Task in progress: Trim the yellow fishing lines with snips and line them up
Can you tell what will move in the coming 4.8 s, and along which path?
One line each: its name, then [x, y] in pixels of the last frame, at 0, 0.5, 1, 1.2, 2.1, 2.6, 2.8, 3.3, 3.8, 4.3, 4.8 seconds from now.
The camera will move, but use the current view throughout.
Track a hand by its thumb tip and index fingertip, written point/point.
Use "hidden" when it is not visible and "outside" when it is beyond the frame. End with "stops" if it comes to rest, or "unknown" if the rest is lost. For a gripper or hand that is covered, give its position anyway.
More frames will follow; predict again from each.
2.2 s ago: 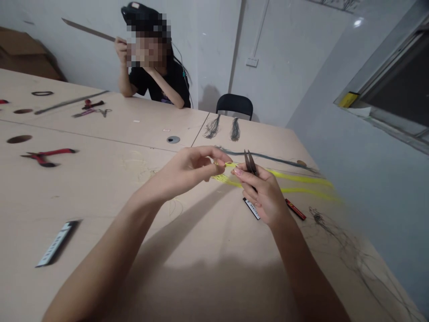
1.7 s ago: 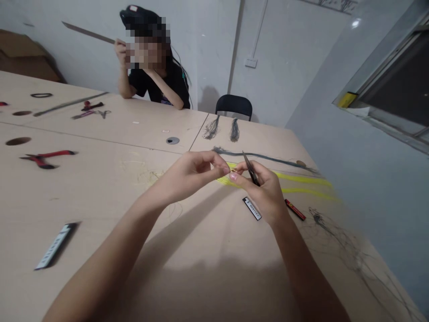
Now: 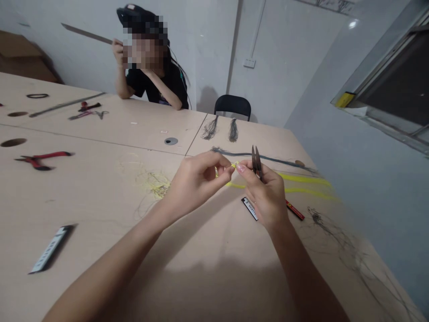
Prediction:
black thread snips: [257, 165] [242, 180] [228, 203] [226, 202] [226, 203] [233, 195] [233, 196] [233, 194] [234, 204] [228, 234] [228, 235]
white and black lighter: [249, 208] [249, 208] [249, 208] [249, 208] [249, 208] [249, 208] [249, 208] [249, 208] [249, 208] [249, 208] [245, 201]
yellow fishing line: [234, 166] [224, 186] [218, 193] [219, 192] [219, 193] [220, 193] [220, 194] [221, 195] [213, 192] [213, 193] [213, 188]
left hand: [232, 169]/[228, 177] [215, 186]/[216, 193] [214, 194]/[216, 200] [216, 198]/[217, 203] [219, 199]/[220, 202] [217, 197]/[214, 205] [219, 199]/[216, 206] [218, 200]/[216, 207] [209, 187]/[209, 195] stops
right hand: [237, 166]/[237, 169] [233, 175]/[235, 187] [225, 192]/[219, 197] [225, 192]/[218, 196] [225, 193]/[222, 202] [224, 194]/[222, 193] [222, 194]/[223, 195] [223, 191]/[226, 198] [230, 204]/[227, 202] [223, 230]/[220, 218] [240, 199]/[240, 196]

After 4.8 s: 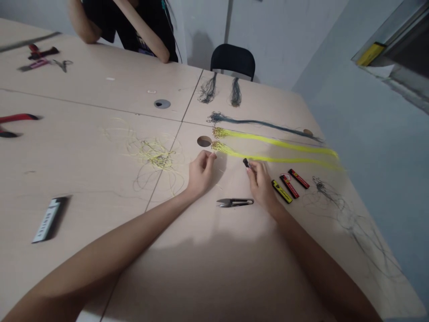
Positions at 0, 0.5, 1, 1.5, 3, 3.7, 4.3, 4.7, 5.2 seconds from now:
white and black lighter: [252, 170] [236, 165] [234, 166] [234, 167] [234, 166] [233, 168] [232, 168] [236, 167] [239, 163]
yellow fishing line: [216, 157] [222, 160] [225, 163] stops
left hand: [213, 155]/[214, 162] [221, 162]/[219, 170] [223, 168]/[222, 173] stops
right hand: [246, 168]/[245, 166] [238, 148]/[231, 167] [230, 155]/[233, 174] [229, 157]/[232, 173] [231, 157]/[232, 172] [230, 160]/[230, 172] [230, 160]/[230, 173] [236, 154]/[231, 171] [227, 160]/[227, 164]

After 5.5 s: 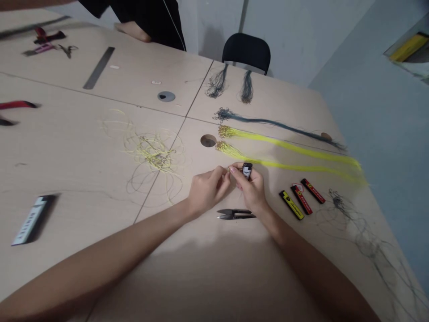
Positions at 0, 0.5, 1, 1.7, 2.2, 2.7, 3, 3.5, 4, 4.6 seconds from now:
white and black lighter: [247, 172] [247, 171] [247, 167] [383, 146] [384, 165] [385, 180] [386, 187] [401, 156] [210, 250] [208, 259]
yellow fishing line: [229, 170] [229, 170] [231, 171] [286, 155] [288, 164] [293, 166] [295, 168] hidden hidden hidden
left hand: [228, 175]/[225, 180] [228, 173]/[224, 177] [227, 175]/[224, 178] [220, 160]/[218, 166] [223, 145]/[217, 148] [223, 144]/[214, 145] [226, 143]/[215, 145] [190, 121]/[190, 125] [136, 159]/[137, 159] [150, 149]/[153, 150]
right hand: [231, 167]/[231, 168] [231, 168]/[232, 168] [239, 162]/[243, 164] [384, 132]/[405, 130] unknown

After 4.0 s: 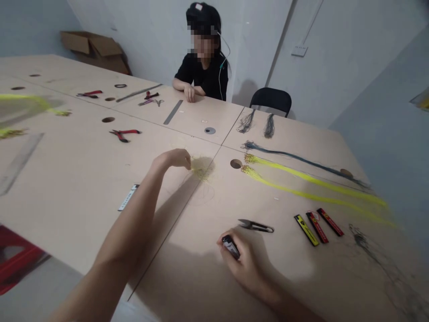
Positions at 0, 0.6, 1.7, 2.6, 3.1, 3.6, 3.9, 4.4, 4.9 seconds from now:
white and black lighter: [231, 247] [229, 253] [230, 253] [229, 253] [229, 253] [229, 253] [232, 251] [232, 167] [226, 164]
left hand: [189, 170]/[188, 170] [198, 164]/[199, 165] [211, 164]/[208, 166] [212, 163]/[216, 163] [210, 163]/[214, 164] [211, 163]/[211, 166] [214, 160]/[212, 162] [215, 160]/[214, 161] [215, 163]/[216, 164]
right hand: [220, 249]/[218, 249] [223, 256]/[220, 257] [224, 255]/[221, 257] [224, 255]/[221, 257] [224, 256]/[221, 258] [224, 257]/[221, 258] [225, 254]/[222, 253] [221, 168]/[222, 169] [218, 163]/[221, 168]

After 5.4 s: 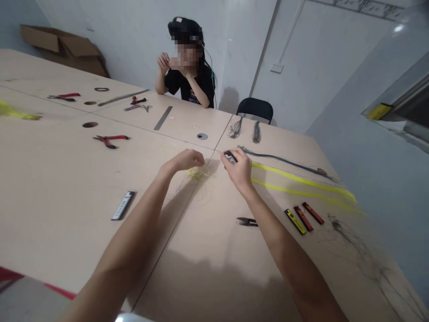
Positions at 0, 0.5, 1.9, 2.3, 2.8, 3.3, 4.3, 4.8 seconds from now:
white and black lighter: [231, 157] [241, 155] [298, 183] [322, 231] hidden hidden [276, 197] [273, 197]
yellow fishing line: [213, 160] [216, 160] [239, 174] [249, 199] [267, 203] [264, 201] [260, 198] [259, 193]
left hand: [201, 164]/[203, 167] [198, 174]/[200, 172] unknown
right hand: [222, 154]/[220, 156] [231, 149]/[229, 151] [282, 174]/[282, 177] [301, 220]/[303, 222] unknown

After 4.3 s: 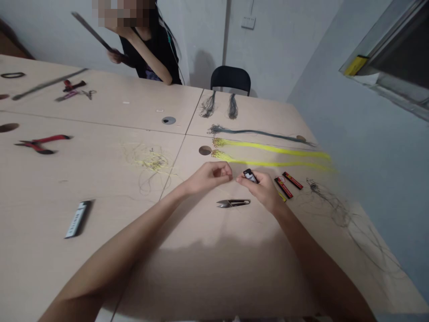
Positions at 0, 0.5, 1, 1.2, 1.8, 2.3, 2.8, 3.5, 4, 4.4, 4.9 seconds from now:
yellow fishing line: [234, 180] [233, 175] [234, 172] [233, 173] [218, 174] [215, 174] [217, 176] [217, 176] [211, 181] [214, 175] [212, 174]
left hand: [234, 178]/[230, 181] [230, 171]/[228, 175] [232, 171]/[231, 174] [231, 170]/[230, 173] [208, 155]/[205, 157] [212, 156]/[209, 158] [215, 158]/[213, 161] [215, 157]/[212, 160] [207, 152]/[203, 155] [213, 154]/[209, 158] [212, 154]/[208, 158]
right hand: [236, 177]/[238, 181] [234, 177]/[236, 179] [235, 173]/[237, 177] [234, 173]/[235, 176] [248, 183]/[244, 172] [232, 207]/[230, 209] [232, 207]/[229, 205] [238, 205]/[236, 210] [236, 207]/[234, 210] [238, 199]/[237, 205] [241, 215]/[239, 214]

